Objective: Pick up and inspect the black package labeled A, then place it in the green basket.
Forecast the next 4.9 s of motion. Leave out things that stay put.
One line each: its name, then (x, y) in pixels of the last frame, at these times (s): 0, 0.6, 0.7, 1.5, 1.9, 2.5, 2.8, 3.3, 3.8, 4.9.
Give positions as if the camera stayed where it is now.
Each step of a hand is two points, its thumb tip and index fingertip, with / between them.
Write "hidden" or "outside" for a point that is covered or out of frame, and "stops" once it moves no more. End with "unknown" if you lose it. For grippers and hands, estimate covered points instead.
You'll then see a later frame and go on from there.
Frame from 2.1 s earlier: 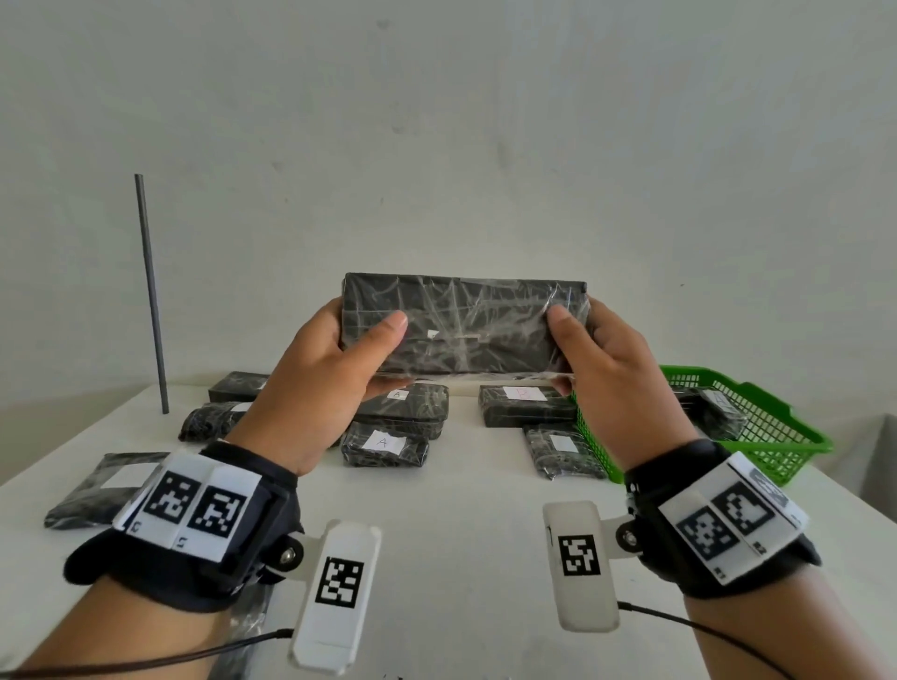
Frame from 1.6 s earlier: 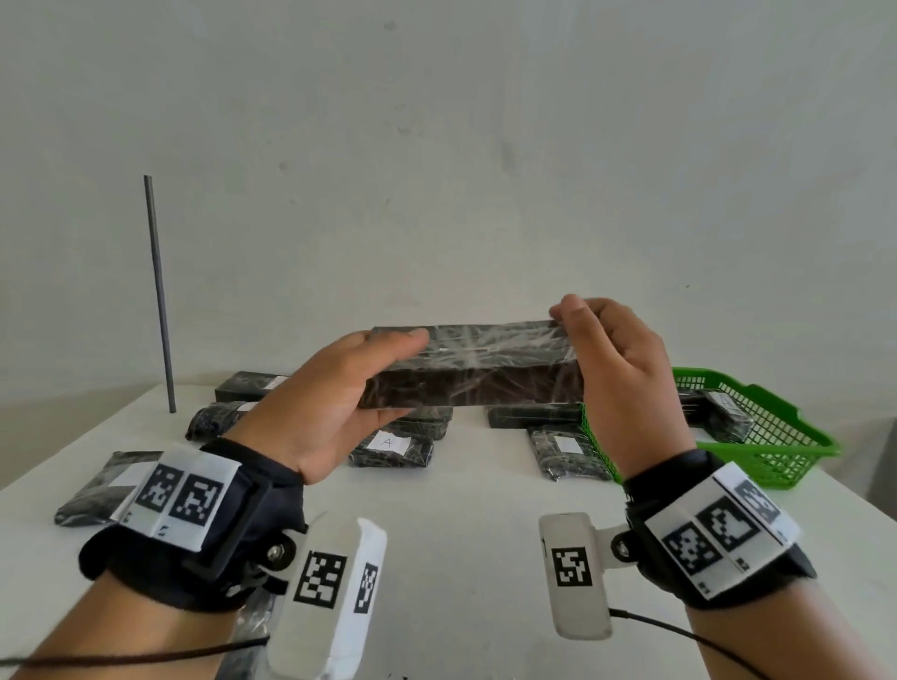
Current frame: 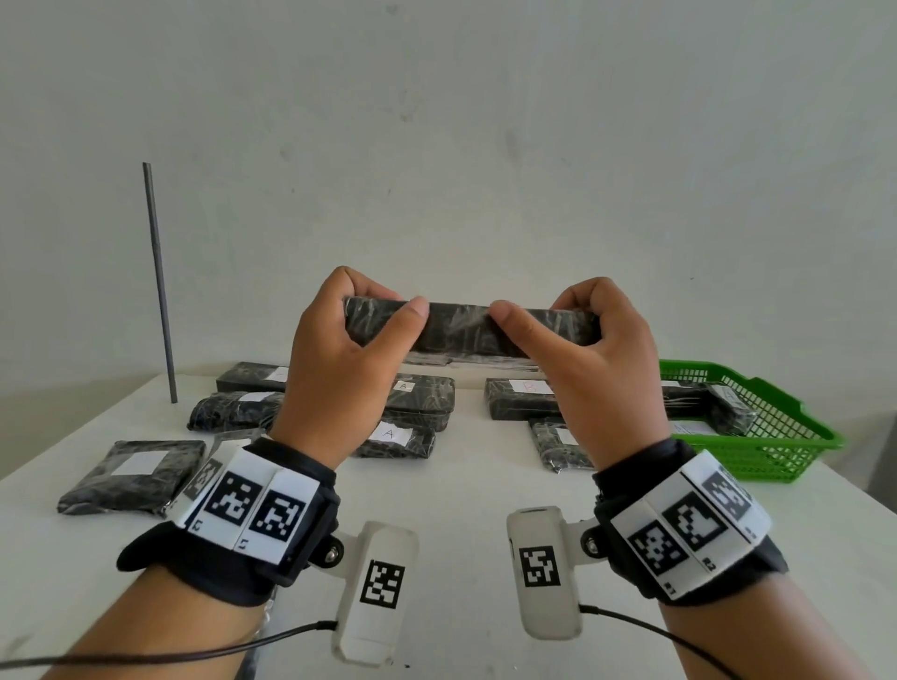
long black package labeled A: (469, 329) (483, 335) (486, 335) (492, 349) (491, 345) (515, 364) (514, 352) (508, 355) (506, 358) (489, 405)
left hand: (407, 299)/(392, 312) (403, 295)/(400, 318) (409, 303)/(405, 319) (404, 296)/(408, 317) (393, 313)/(411, 336) (492, 315)/(495, 336) (495, 305)/(490, 330) (469, 294)/(480, 320) (473, 303)/(483, 325) (480, 402)/(460, 341)
right hand: (502, 303)/(556, 322) (537, 305)/(565, 314) (534, 309)/(570, 309) (605, 318)/(570, 315) (564, 349)/(556, 311) (544, 324)/(532, 339) (554, 312)/(526, 329) (526, 311)/(526, 337) (549, 321)/(516, 338) (511, 409)/(487, 335)

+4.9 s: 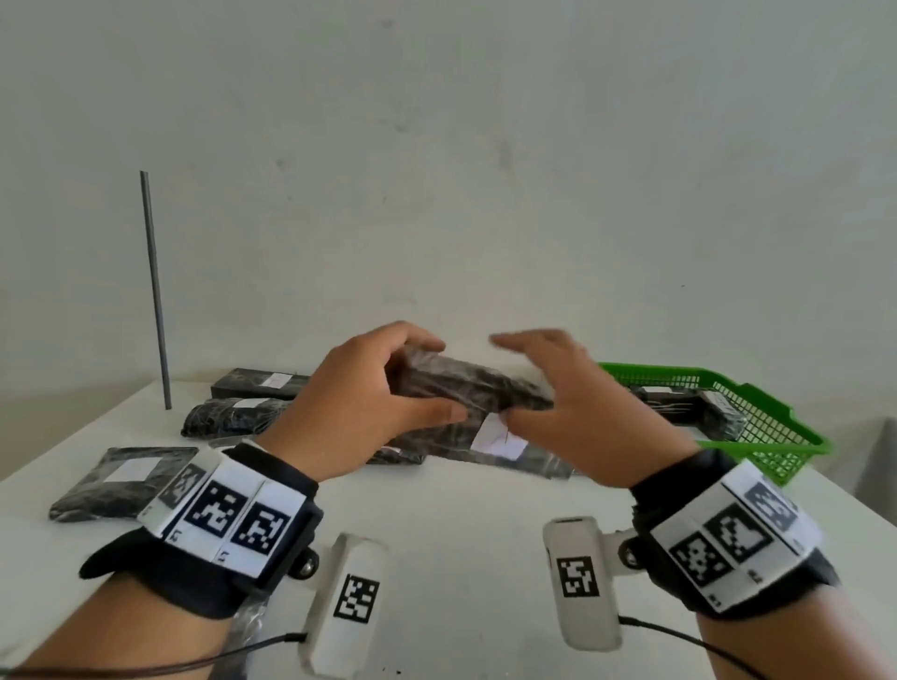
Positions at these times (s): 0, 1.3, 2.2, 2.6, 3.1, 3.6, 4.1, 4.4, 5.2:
long black package labeled A: (479, 411) (477, 366) (471, 371) (472, 379) (452, 395) (518, 359) (476, 388) (471, 375) (461, 397)
wide rounded black package labeled A: (362, 395) (362, 395) (362, 395) (362, 395) (362, 395) (362, 395) (425, 386) (418, 389) (406, 337)
left hand: (470, 408)/(451, 348) (466, 332)/(482, 338) (459, 339)/(470, 330) (469, 335)/(471, 328) (413, 309)/(437, 334) (454, 403)/(436, 407) (417, 421)/(399, 380) (413, 434)/(425, 378) (392, 384)/(409, 305)
right hand: (501, 415)/(478, 342) (488, 336)/(501, 355) (495, 346)/(502, 354) (517, 324)/(511, 345) (458, 471)/(492, 358) (533, 407)/(532, 350) (502, 445)/(486, 401) (502, 441)/(484, 397) (492, 444)/(477, 404)

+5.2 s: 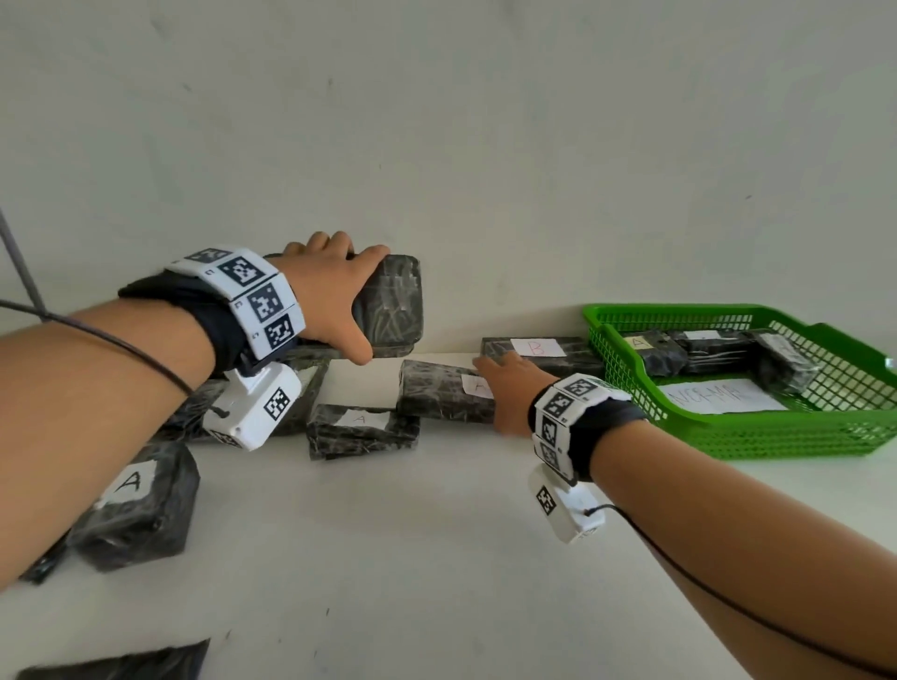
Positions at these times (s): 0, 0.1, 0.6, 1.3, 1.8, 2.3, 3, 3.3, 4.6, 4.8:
long black package labeled A: (460, 394) (468, 460) stops
wide rounded black package labeled A: (362, 304) (351, 309) (237, 310) (343, 376) (495, 353) (452, 348) (460, 429) (482, 422) (457, 378) (452, 399)
small black package labeled A: (363, 430) (363, 430) (262, 477) (340, 502) stops
left hand: (363, 358)/(380, 244) (354, 360)/(371, 243) (288, 371)/(288, 238) (370, 425)/(378, 289) (480, 324)/(394, 221) (369, 242)/(398, 276) (446, 263)/(429, 267) (432, 251)/(426, 271) (340, 219)/(373, 221) (396, 229)/(411, 250)
right hand: (502, 423)/(480, 370) (457, 425)/(443, 359) (316, 478)/(306, 440) (479, 411)/(498, 400) (546, 289)/(529, 284) (542, 253)/(543, 256) (491, 252)/(585, 261) (509, 242)/(596, 258) (612, 216)/(596, 299) (586, 224)/(584, 300)

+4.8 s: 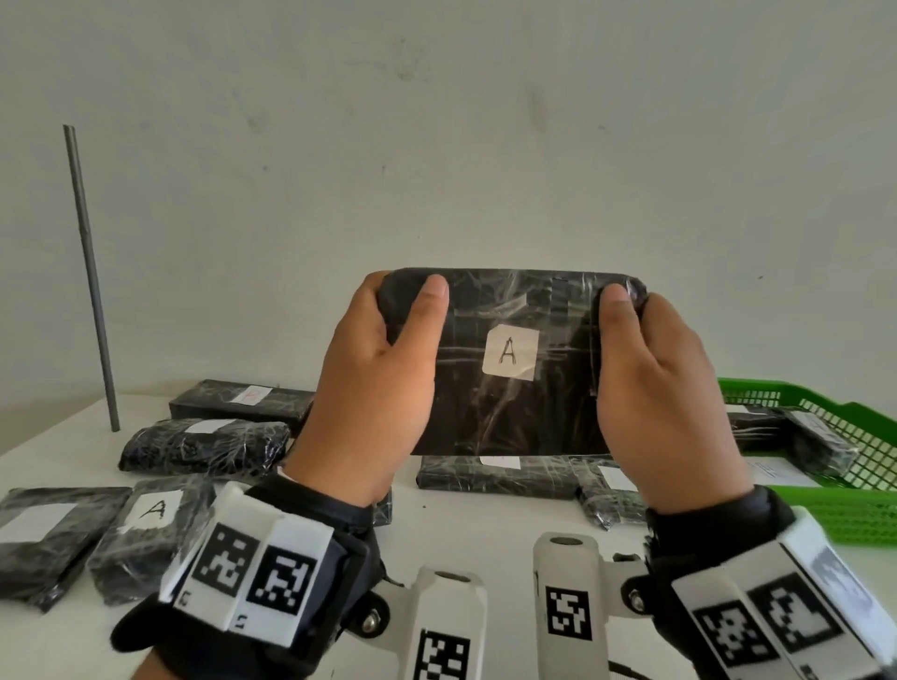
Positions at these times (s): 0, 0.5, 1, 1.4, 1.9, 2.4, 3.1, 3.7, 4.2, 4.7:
wide rounded black package labeled A: (513, 360) (518, 365) (514, 361) (511, 328) (515, 315) (544, 306) (525, 297) (524, 289) (528, 291) (515, 289)
left hand: (442, 273)/(452, 294) (499, 304)/(457, 290) (480, 301)/(457, 307) (427, 279)/(448, 280) (434, 272)/(445, 322) (496, 301)/(462, 267) (466, 289)/(455, 274) (468, 292)/(442, 225) (492, 323)/(448, 231) (504, 338)/(431, 234)
right hand: (609, 278)/(608, 346) (547, 290)/(612, 328) (557, 306)/(607, 333) (629, 265)/(611, 286) (583, 288)/(601, 291) (585, 282)/(651, 271) (563, 302)/(622, 268) (623, 284)/(597, 284) (548, 319)/(602, 260) (531, 353)/(597, 252)

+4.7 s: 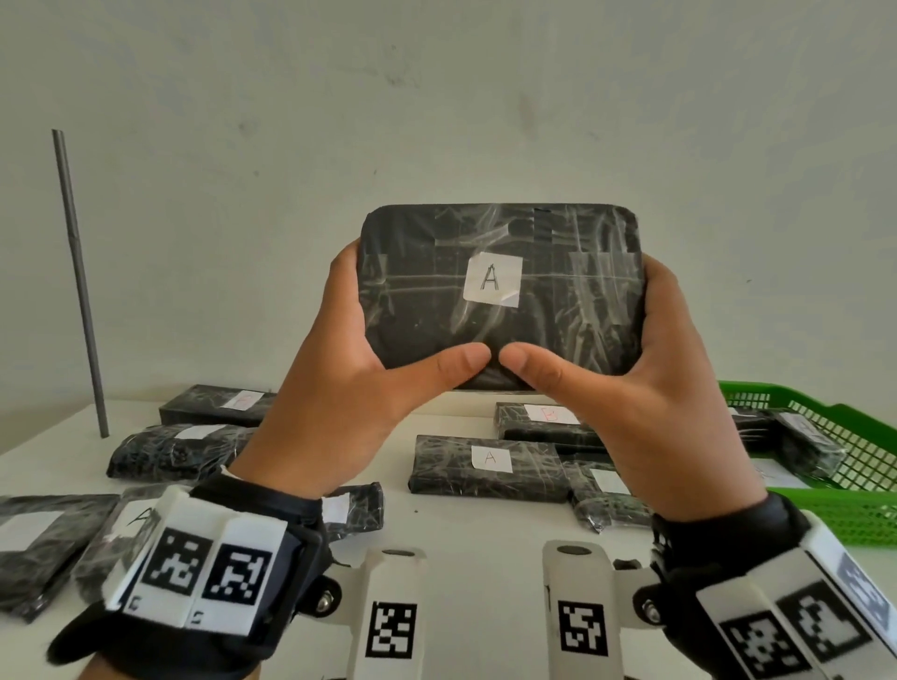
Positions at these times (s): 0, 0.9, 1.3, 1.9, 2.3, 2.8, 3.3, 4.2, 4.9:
wide rounded black package labeled A: (500, 294) (513, 306) (535, 359) (505, 339) (507, 343) (508, 344) (509, 352) (505, 356) (503, 367)
left hand: (489, 344)/(418, 240) (415, 300)/(441, 277) (453, 310)/(479, 326) (467, 309)/(433, 311) (494, 314)/(430, 309) (461, 293)/(433, 313) (441, 288)/(433, 318) (491, 331)/(445, 303) (388, 289)/(431, 286)
right hand: (515, 359)/(582, 257) (598, 308)/(587, 261) (652, 301)/(610, 330) (536, 306)/(586, 302) (528, 334)/(589, 302) (537, 303)/(593, 299) (608, 317)/(592, 312) (517, 346)/(583, 303) (581, 295)/(581, 302)

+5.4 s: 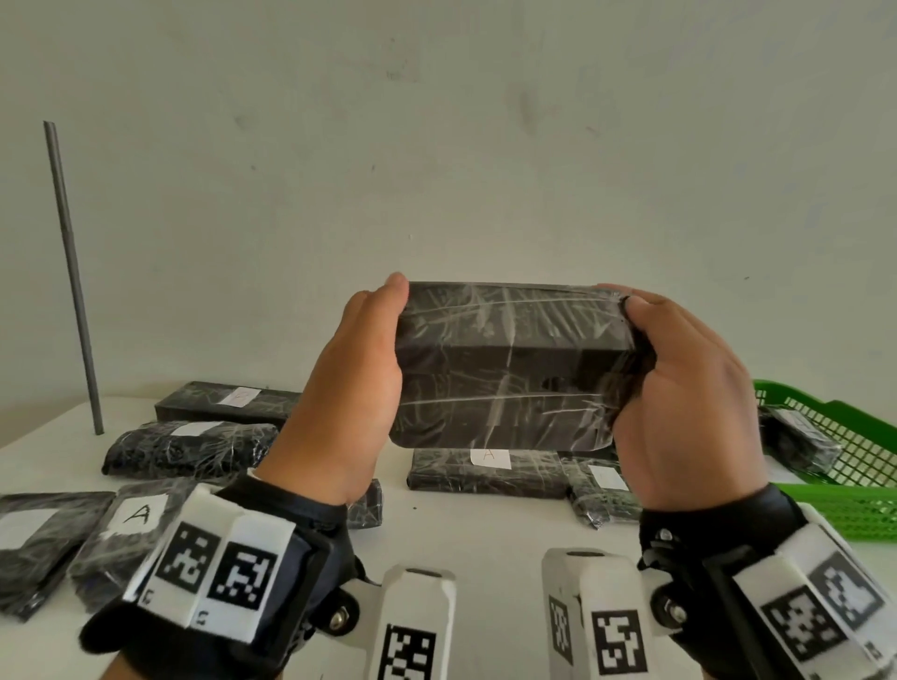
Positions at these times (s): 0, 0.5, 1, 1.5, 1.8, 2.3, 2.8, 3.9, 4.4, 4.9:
wide rounded black package labeled A: (514, 365) (504, 363) (521, 351) (523, 357) (507, 358) (482, 357) (504, 324) (507, 320) (501, 318) (496, 312)
left hand: (406, 274)/(427, 292) (447, 274)/(448, 309) (473, 296)/(449, 294) (487, 311)/(449, 312) (476, 307)/(437, 308) (479, 306)/(423, 310) (457, 291)/(433, 277) (479, 322)/(421, 221) (492, 329)/(419, 221) (401, 322)/(419, 223)
right hand: (630, 305)/(587, 304) (609, 282)/(567, 298) (614, 264)/(598, 324) (568, 285)/(582, 306) (530, 308)/(559, 318) (494, 362)/(562, 271) (575, 292)/(565, 290) (529, 315)/(556, 287) (517, 330)/(548, 285) (616, 333)/(577, 299)

